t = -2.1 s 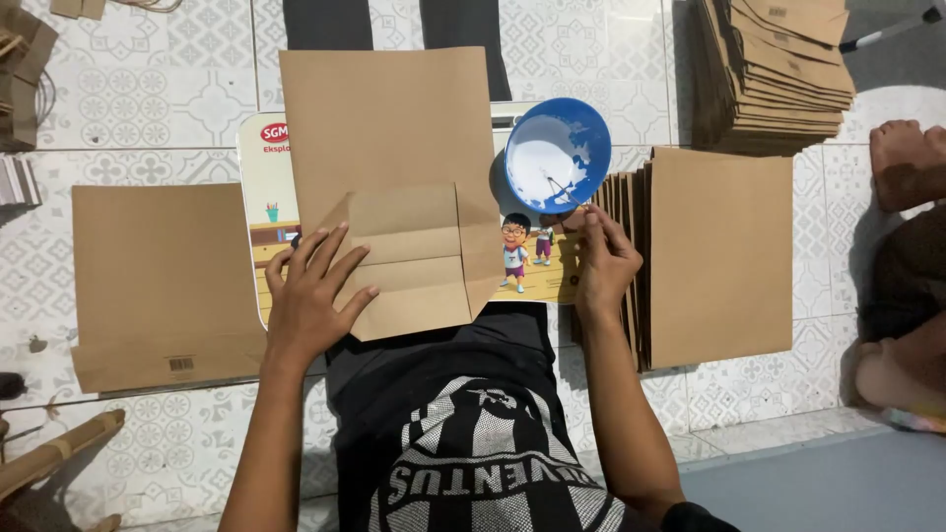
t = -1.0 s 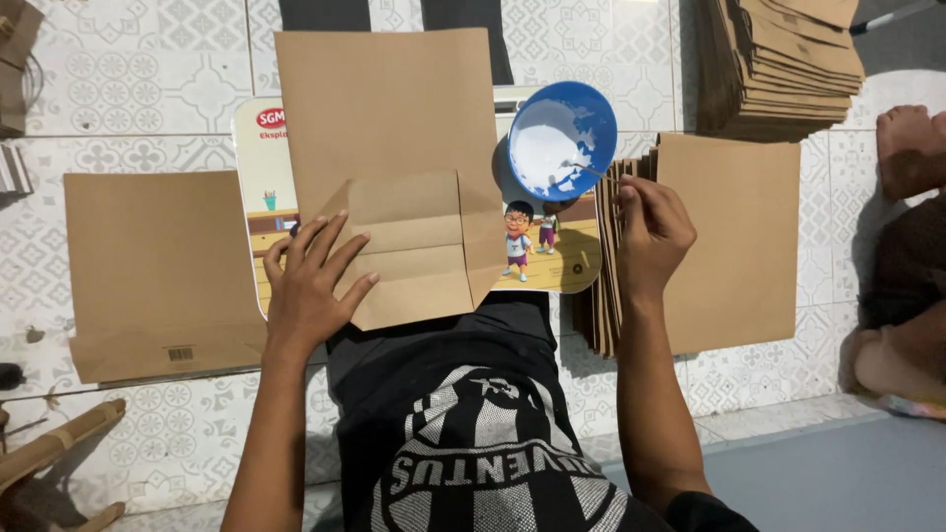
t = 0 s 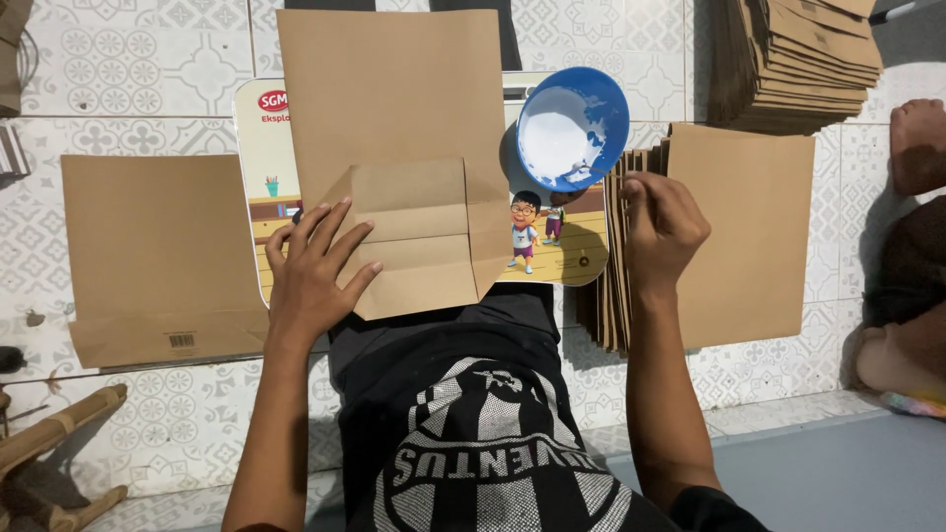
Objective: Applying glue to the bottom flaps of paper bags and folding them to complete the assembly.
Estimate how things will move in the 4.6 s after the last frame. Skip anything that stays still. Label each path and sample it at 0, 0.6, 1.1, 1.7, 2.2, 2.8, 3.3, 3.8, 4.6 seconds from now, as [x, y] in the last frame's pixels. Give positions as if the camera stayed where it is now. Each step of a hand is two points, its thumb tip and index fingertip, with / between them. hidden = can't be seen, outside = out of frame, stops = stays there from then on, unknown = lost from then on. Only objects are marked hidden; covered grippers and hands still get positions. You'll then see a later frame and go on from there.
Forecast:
thin glue brush: [615, 163] [601, 170] [500, 190] [486, 189] [486, 184] [492, 186] [511, 198] [510, 197] [500, 190]
right hand: [635, 176]/[628, 178] [649, 189]/[644, 183] [528, 204]/[525, 199] [509, 196]/[500, 198] [507, 196]/[500, 197] [514, 190]/[503, 192] [530, 204]/[523, 207] [533, 206]/[526, 207] [527, 194]/[520, 198]

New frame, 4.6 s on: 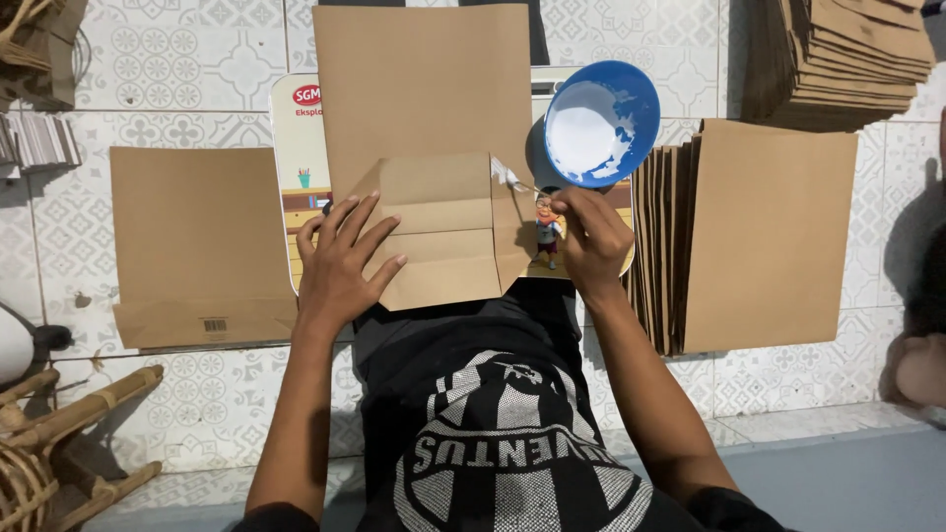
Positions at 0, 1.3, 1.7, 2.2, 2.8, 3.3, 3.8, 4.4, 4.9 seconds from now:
thin glue brush: [532, 189] [558, 202] [532, 181] [557, 204] [558, 200] [532, 179] [520, 178] [523, 166] [527, 174]
right hand: [559, 194]/[552, 197] [576, 201]/[570, 203] [553, 183]/[545, 185] [578, 203]/[572, 207] [587, 196]/[579, 199] [555, 174]/[544, 173] [544, 173]/[534, 177] [551, 162]/[539, 166] [558, 175]/[548, 176]

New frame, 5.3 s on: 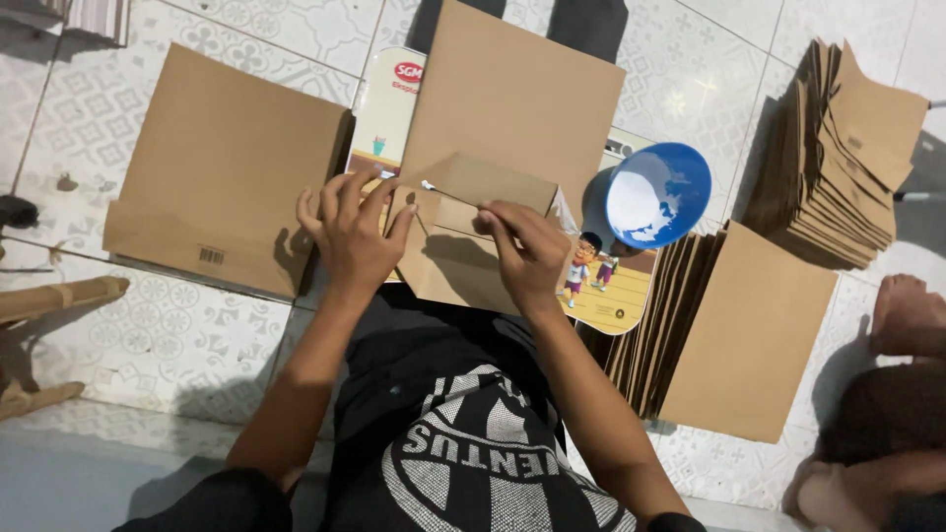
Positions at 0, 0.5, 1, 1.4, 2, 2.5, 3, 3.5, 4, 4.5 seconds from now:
brown paper bag: [500, 166] [502, 171] [503, 174] [510, 179] [513, 186] [514, 186] [514, 184] [497, 169] [492, 159] [489, 155]
thin glue brush: [458, 198] [472, 183] [436, 203] [474, 181] [476, 188] [446, 210] [457, 200] [420, 190] [416, 182] [434, 174]
left hand: [415, 201]/[395, 183] [420, 210]/[401, 190] [425, 214]/[406, 186] [426, 221]/[412, 189] [429, 223]/[419, 193] [430, 225]/[416, 194] [429, 222]/[413, 191] [416, 211]/[398, 179] [408, 204]/[389, 173] [406, 201]/[385, 168]
right hand: [480, 212]/[480, 209] [504, 196]/[499, 190] [453, 219]/[451, 214] [502, 199]/[496, 194] [500, 205]/[498, 199] [460, 228]/[458, 225] [493, 210]/[485, 206] [450, 201]/[444, 195] [446, 191]/[438, 183] [464, 183]/[458, 176]

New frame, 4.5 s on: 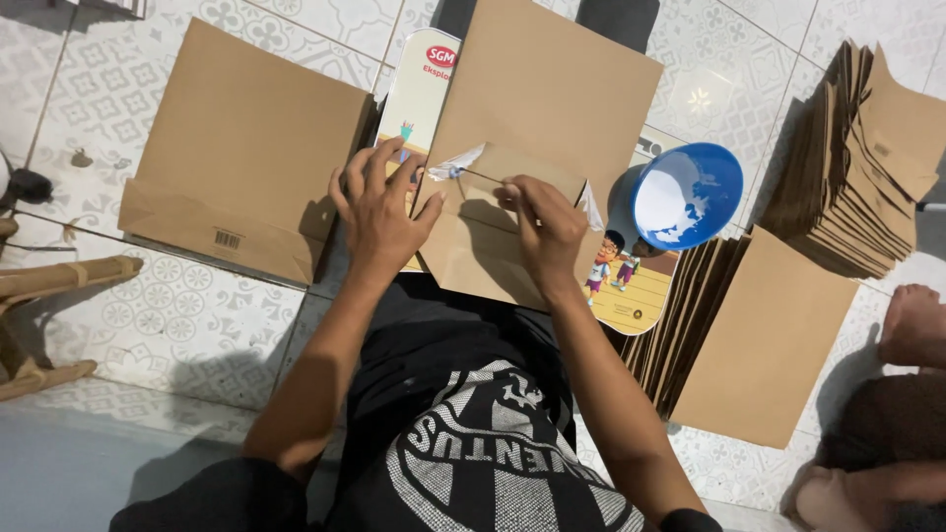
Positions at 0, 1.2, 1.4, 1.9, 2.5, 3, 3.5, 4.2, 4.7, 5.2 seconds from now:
thin glue brush: [483, 176] [495, 158] [520, 152] [706, 164] [744, 221] stops
left hand: [440, 197]/[422, 163] [434, 186]/[413, 152] [433, 186]/[412, 152] [426, 182]/[413, 146] [446, 189]/[430, 147] [444, 193]/[436, 155] [445, 192]/[433, 150] [443, 194]/[424, 159] [447, 207]/[427, 185] [447, 210]/[438, 192]
right hand: [510, 185]/[504, 178] [510, 161]/[504, 156] [528, 157]/[520, 154] [728, 180]/[720, 178] [672, 184]/[707, 165] [573, 48]/[578, 57] [659, 12]/[640, 20] [566, 224]/[605, 198] [560, 242]/[569, 218] [451, 212]/[449, 160]

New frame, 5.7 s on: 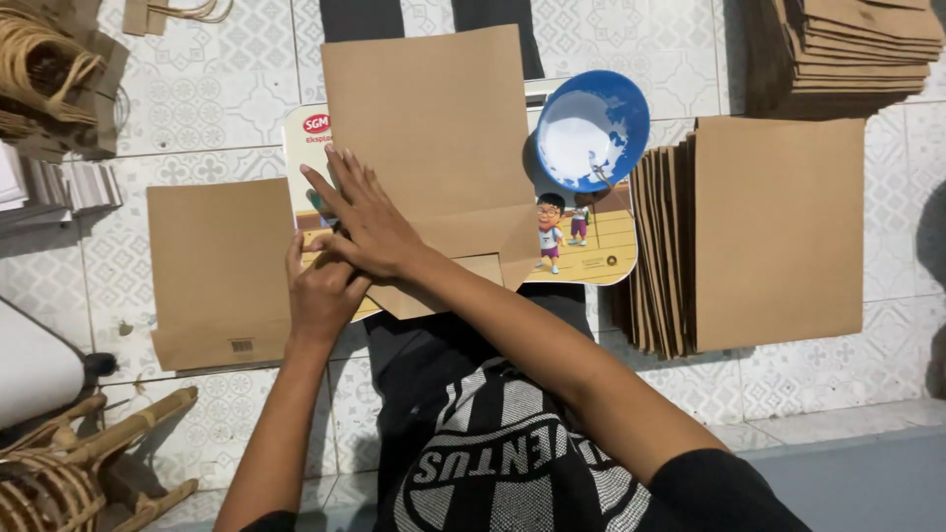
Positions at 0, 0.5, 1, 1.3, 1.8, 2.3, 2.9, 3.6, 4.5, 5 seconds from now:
brown paper bag: [432, 171] [412, 169] [414, 173] [413, 182] [421, 186] [435, 184] [444, 177] [455, 179] [331, 151] [331, 150]
thin glue brush: [603, 177] [603, 177] [603, 177] [603, 177] [603, 177] [603, 177] [603, 177] [603, 177] [610, 195] [590, 197]
left hand: [364, 264]/[354, 268] [374, 261]/[357, 241] [371, 249]/[357, 246] [426, 212]/[422, 203] [408, 212]/[403, 200] [393, 243]/[384, 228] [392, 249]/[387, 233] [374, 252]/[388, 241] [420, 277]/[397, 249] [417, 273]/[390, 255]
right hand: [308, 249]/[304, 168] [371, 243]/[381, 163] [414, 236]/[427, 163] [421, 225]/[425, 172] [425, 242]/[432, 178] [476, 237]/[483, 208] [518, 236]/[515, 207] [541, 240]/[535, 221] [602, 218]/[611, 203] [620, 203]/[613, 194]

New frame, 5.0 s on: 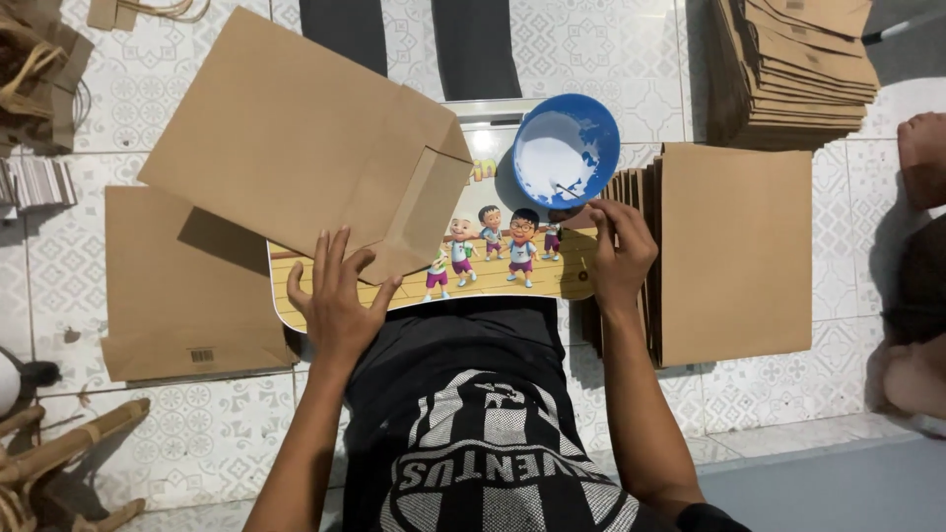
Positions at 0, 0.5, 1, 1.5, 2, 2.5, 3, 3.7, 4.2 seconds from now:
brown paper bag: [310, 145] [307, 147] [308, 151] [307, 156] [305, 159] [318, 171] [351, 164] [363, 177] [387, 180]
thin glue brush: [578, 198] [591, 180] [595, 193] [596, 195] [598, 188] [549, 208] [495, 248] [487, 231] [474, 269]
left hand: [398, 273]/[371, 255] [384, 266]/[379, 270] [393, 257]/[381, 259] [397, 264]/[382, 264] [383, 256]/[384, 260] [384, 256]/[403, 261] [417, 245]/[417, 231] [425, 259]/[443, 246] [437, 259]/[435, 254]
right hand: [601, 206]/[594, 197] [644, 200]/[632, 193] [612, 211]/[604, 208] [640, 212]/[628, 207] [643, 202]/[633, 195] [623, 223]/[611, 212] [560, 250]/[552, 243] [540, 229]/[532, 225] [513, 284]/[513, 279]

